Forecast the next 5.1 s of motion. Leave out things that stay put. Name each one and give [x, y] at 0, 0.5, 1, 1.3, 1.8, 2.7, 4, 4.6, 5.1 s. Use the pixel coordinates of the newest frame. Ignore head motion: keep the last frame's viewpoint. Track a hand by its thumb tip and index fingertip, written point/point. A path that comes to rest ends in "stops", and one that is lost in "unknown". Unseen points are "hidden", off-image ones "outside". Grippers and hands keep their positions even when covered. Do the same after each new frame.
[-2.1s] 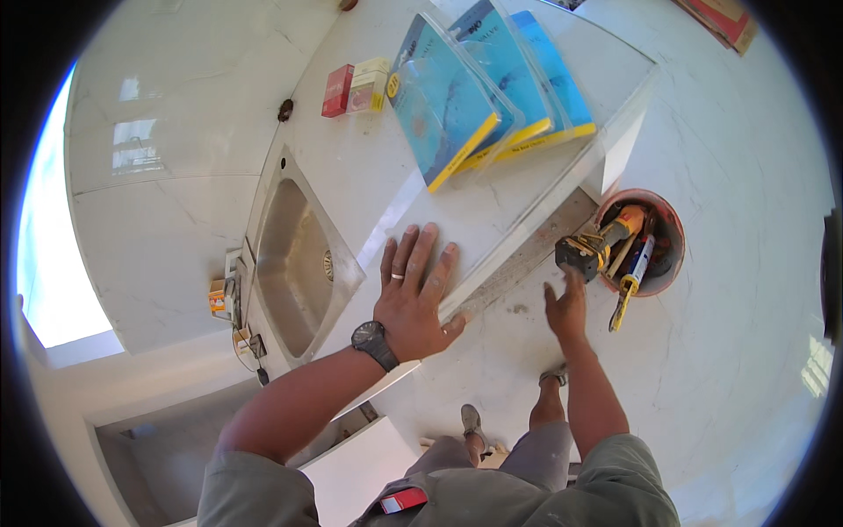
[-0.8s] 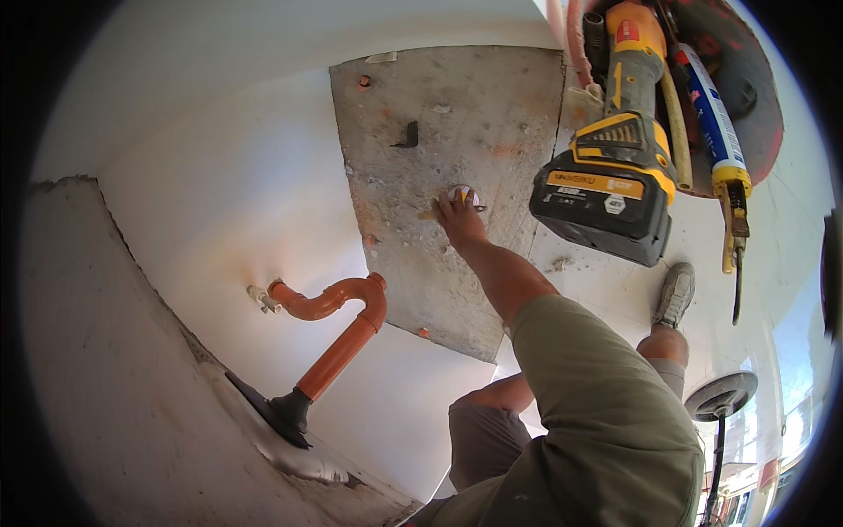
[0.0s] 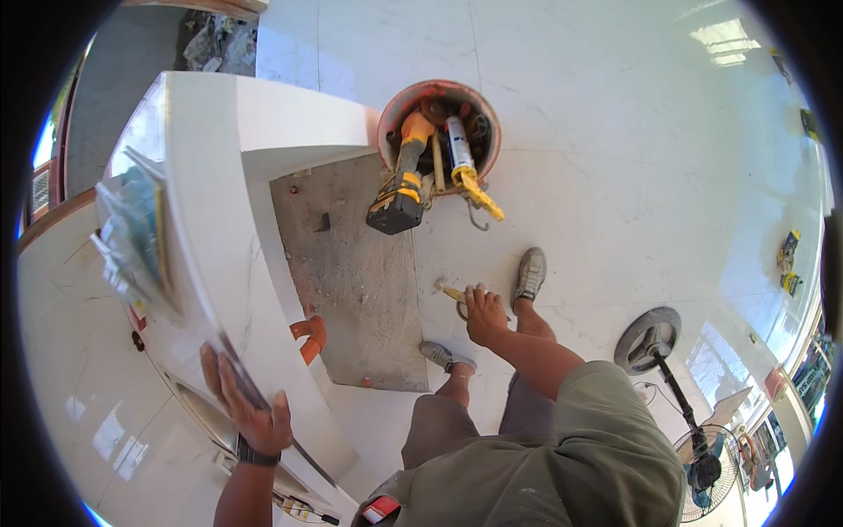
small tin can: [469, 306] [557, 272] [429, 108] [419, 102] [419, 112] [431, 114] [445, 118] stops
left hand: [279, 394]/[219, 353] [285, 376]/[230, 340] [296, 400]/[249, 363] [299, 417]/[246, 379] [300, 422]/[246, 388] [300, 425]/[247, 393] [292, 390]/[249, 358] [357, 351]/[292, 345] [619, 416]/[620, 415]
right hand: [476, 316]/[473, 286] [554, 256]/[555, 208] [476, 136]/[467, 103] [461, 120]/[451, 104] [448, 142]/[445, 108] [458, 133]/[458, 103] [475, 120]/[463, 156] [258, 124]/[227, 68] [283, 64]/[201, 76]

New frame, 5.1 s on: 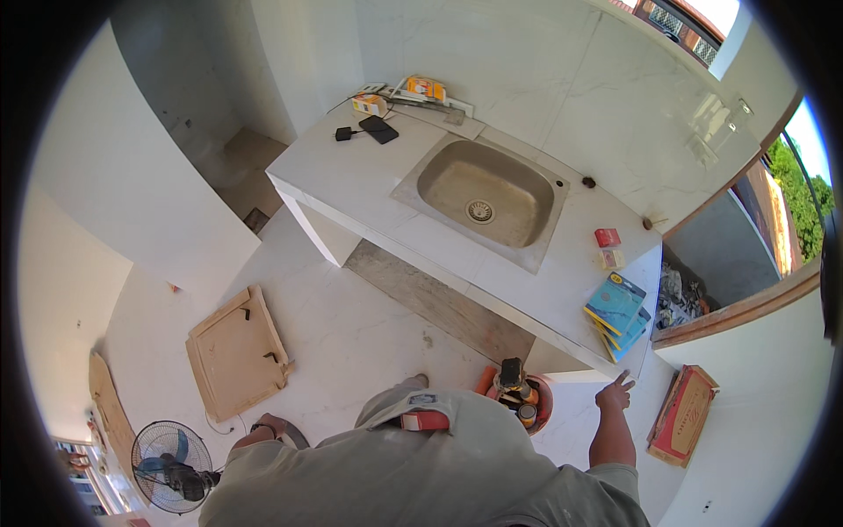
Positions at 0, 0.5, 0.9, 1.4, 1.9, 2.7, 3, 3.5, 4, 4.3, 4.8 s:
small tin can: [527, 414] [527, 414] [527, 414] [527, 414] [527, 414] [514, 427] [506, 439] [480, 430] [457, 489] [449, 500] [439, 483]
red bucket of tools: [516, 401] [516, 401] [516, 401] [516, 401] [516, 405] [499, 415] [502, 428] [492, 428] [465, 498] [452, 509] [450, 499]
left hand: [288, 428]/[282, 426] [360, 361]/[363, 356] [372, 352]/[365, 342] [462, 380]/[459, 366] [466, 367]/[460, 376] [488, 374]/[480, 377] [505, 384]/[504, 384] [514, 396]/[514, 395] [501, 486]/[501, 483] [501, 505]/[497, 509] [503, 509]/[498, 504]
right hand: [604, 399]/[631, 370] [526, 466]/[532, 467] [490, 507]/[487, 510] [506, 473]/[505, 476] [534, 422]/[537, 424] [530, 427]/[530, 433] [520, 456]/[515, 464] [485, 454]/[480, 459] [436, 510]/[435, 511] [417, 515]/[411, 515] [416, 495]/[406, 495]

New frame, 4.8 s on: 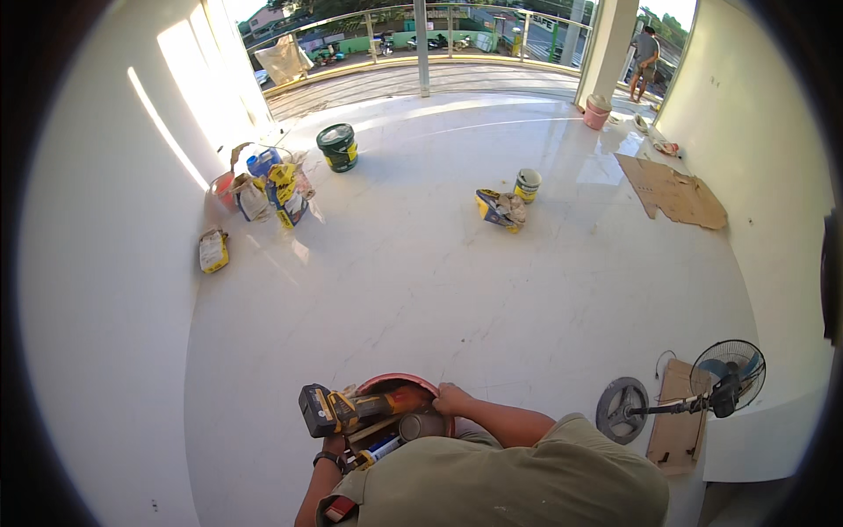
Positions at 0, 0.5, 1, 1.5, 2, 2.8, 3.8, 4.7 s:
small tin can: [421, 427] [420, 408] [422, 423] [416, 421] [417, 411] stops
red bucket of tools: [399, 412] [408, 396] [419, 409] [412, 407] [416, 395] stops
left hand: [339, 420]/[345, 421] [365, 372]/[369, 373] [386, 380]/[390, 382] [380, 379]/[383, 379] [336, 364]/[329, 361] [361, 473]/[352, 474] outside outside
right hand: [436, 402]/[443, 391] [446, 398]/[459, 396] [446, 426]/[454, 429] [438, 426]/[446, 427] [439, 458]/[447, 459] outside outside outside

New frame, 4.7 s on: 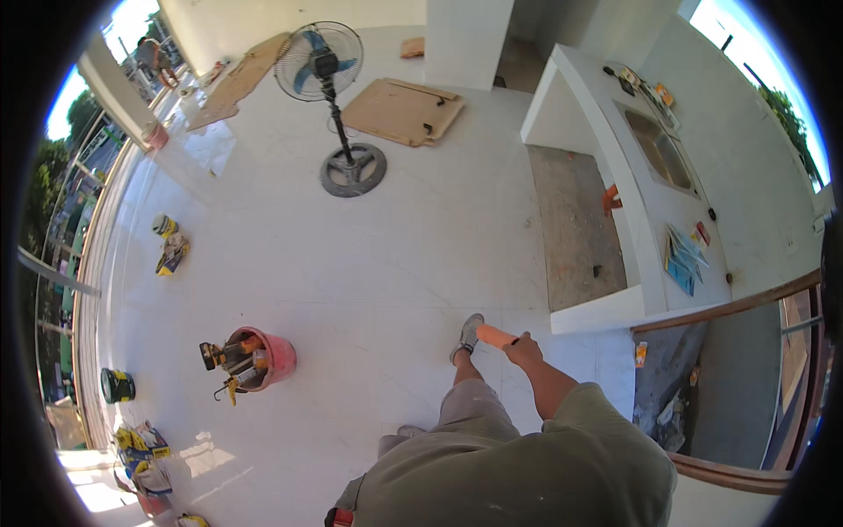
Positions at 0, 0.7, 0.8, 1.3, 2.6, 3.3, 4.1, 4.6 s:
short orange PVC pipe: [499, 339] [422, 378] [380, 345] [265, 345] [131, 338] [109, 317] [94, 300] hidden
left hand: [373, 436]/[378, 443] [315, 497]/[325, 499] [323, 502]/[332, 503] [344, 507]/[349, 508] [144, 430]/[151, 436] [107, 397]/[112, 402] [91, 377]/[95, 382] [97, 390]/[101, 394]
right hand: [506, 349]/[526, 338] [431, 375]/[435, 372] [379, 351]/[388, 346] [268, 344]/[278, 337] [133, 338]/[142, 332] [127, 329]/[132, 329] [90, 300]/[95, 294] [87, 306]/[90, 301]

